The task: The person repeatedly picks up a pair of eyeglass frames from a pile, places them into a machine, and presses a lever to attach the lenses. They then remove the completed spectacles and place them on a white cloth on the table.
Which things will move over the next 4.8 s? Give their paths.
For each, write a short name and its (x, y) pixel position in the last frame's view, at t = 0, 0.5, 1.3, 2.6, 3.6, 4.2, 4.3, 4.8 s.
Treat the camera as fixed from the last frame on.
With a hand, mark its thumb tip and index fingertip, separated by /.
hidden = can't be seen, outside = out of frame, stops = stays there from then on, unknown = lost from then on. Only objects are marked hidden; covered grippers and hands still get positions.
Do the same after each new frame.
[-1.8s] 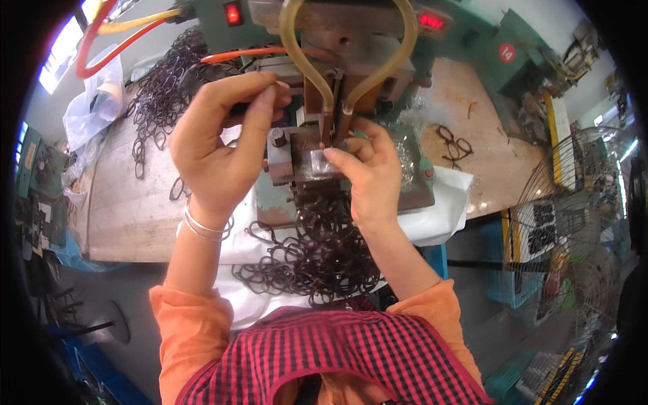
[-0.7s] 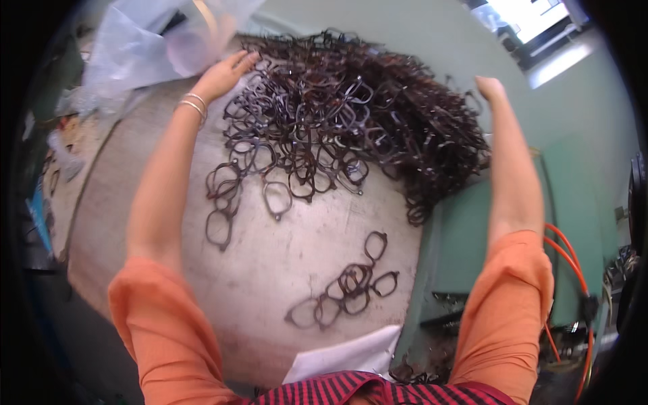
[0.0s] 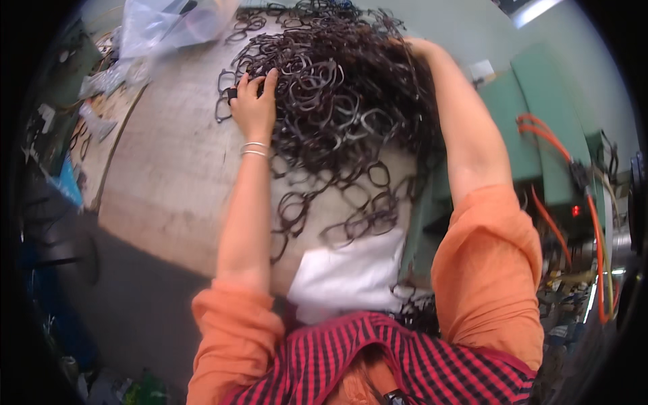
heap of dark eyeglass frames: (334, 93) (394, 194) (510, 215) stops
dark eyeglass frame: hidden hidden hidden hidden (522, 305) (512, 292) stops
left hand: (274, 81)/(263, 84) (296, 219)/(298, 206) (489, 293)/(496, 298) (338, 159)/(354, 154) (498, 315)/(497, 305) (488, 309)/(497, 294) (483, 309)/(497, 296) (339, 174)/(324, 180)
right hand: (382, 45)/(385, 45) (395, 129)/(412, 102) (498, 241)/(500, 240) (498, 259)/(500, 255) (501, 252)/(508, 238) (486, 233)/(490, 226) (492, 232)/(494, 226) (493, 237)/(495, 231)

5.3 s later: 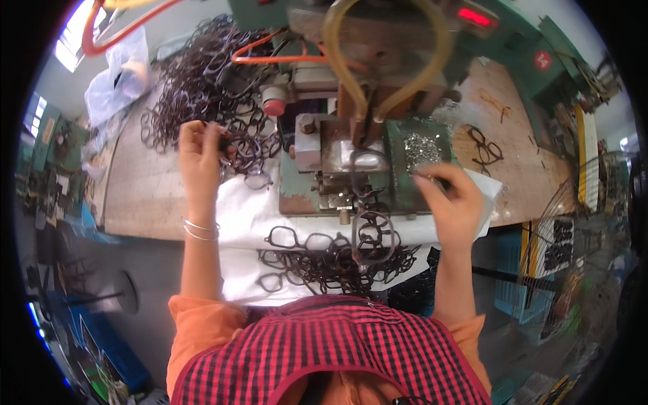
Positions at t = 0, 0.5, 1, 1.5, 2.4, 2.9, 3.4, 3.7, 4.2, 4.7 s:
dark eyeglass frame: (231, 148) (226, 113) (373, 206) (370, 206) (370, 206) hidden hidden hidden hidden hidden
dark eyeglass frame: hidden hidden hidden hidden (226, 133) (268, 74) (254, 81) (297, 81) (281, 79) (375, 203)
left hand: (213, 126)/(213, 131) (226, 108)/(224, 99) (365, 214)/(367, 213) (236, 218)/(235, 216) (222, 122)/(221, 123) (248, 94)/(240, 80) (236, 89)/(229, 77) (286, 97)/(268, 87) (273, 99)/(260, 86) (364, 209)/(365, 209)
right hand: (420, 178)/(424, 170) (368, 143)/(386, 116) (429, 170)/(435, 162) (432, 165)/(435, 162) (404, 161)/(408, 147) (369, 142)/(389, 115) (363, 144)/(380, 121) (379, 150)/(395, 123) (362, 143)/(372, 141) (447, 182)/(452, 175)

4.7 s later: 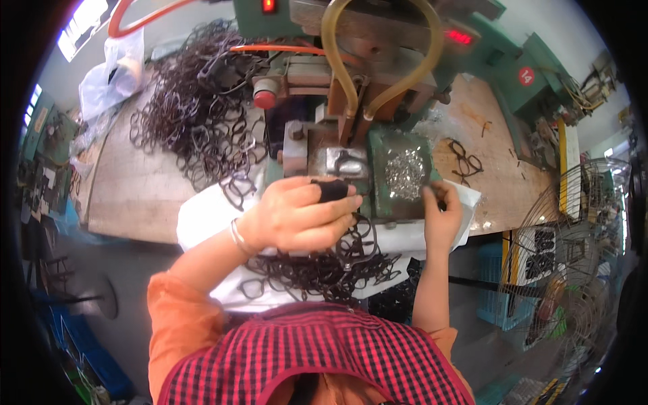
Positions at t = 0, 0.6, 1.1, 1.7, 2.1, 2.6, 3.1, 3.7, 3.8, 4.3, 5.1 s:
dark eyeglass frame: hidden hidden hidden (220, 137) (346, 223) (358, 208) (350, 208) (350, 208) (350, 208) hidden hidden
dark eyeglass frame: hidden hidden hidden hidden hidden hidden hidden (229, 151) (222, 148) (308, 180) (351, 210)
left hand: (344, 215)/(345, 214) (206, 126)/(207, 117) (200, 124)/(201, 119) (209, 119)/(205, 119) (324, 217)/(324, 219) (332, 243)/(340, 236) (203, 170)/(195, 182) (229, 143)/(227, 146) (221, 144)/(218, 143) (306, 195)/(309, 192) (173, 168)/(171, 159)
right hand: (425, 191)/(431, 184) (412, 168)/(413, 161) (437, 213)/(441, 206) (348, 153)/(364, 124) (395, 160)/(409, 131) (404, 179)/(409, 175) (414, 169)/(417, 162) (363, 150)/(377, 125) (356, 153)/(377, 124) (363, 170)/(382, 129) (409, 172)/(412, 169)

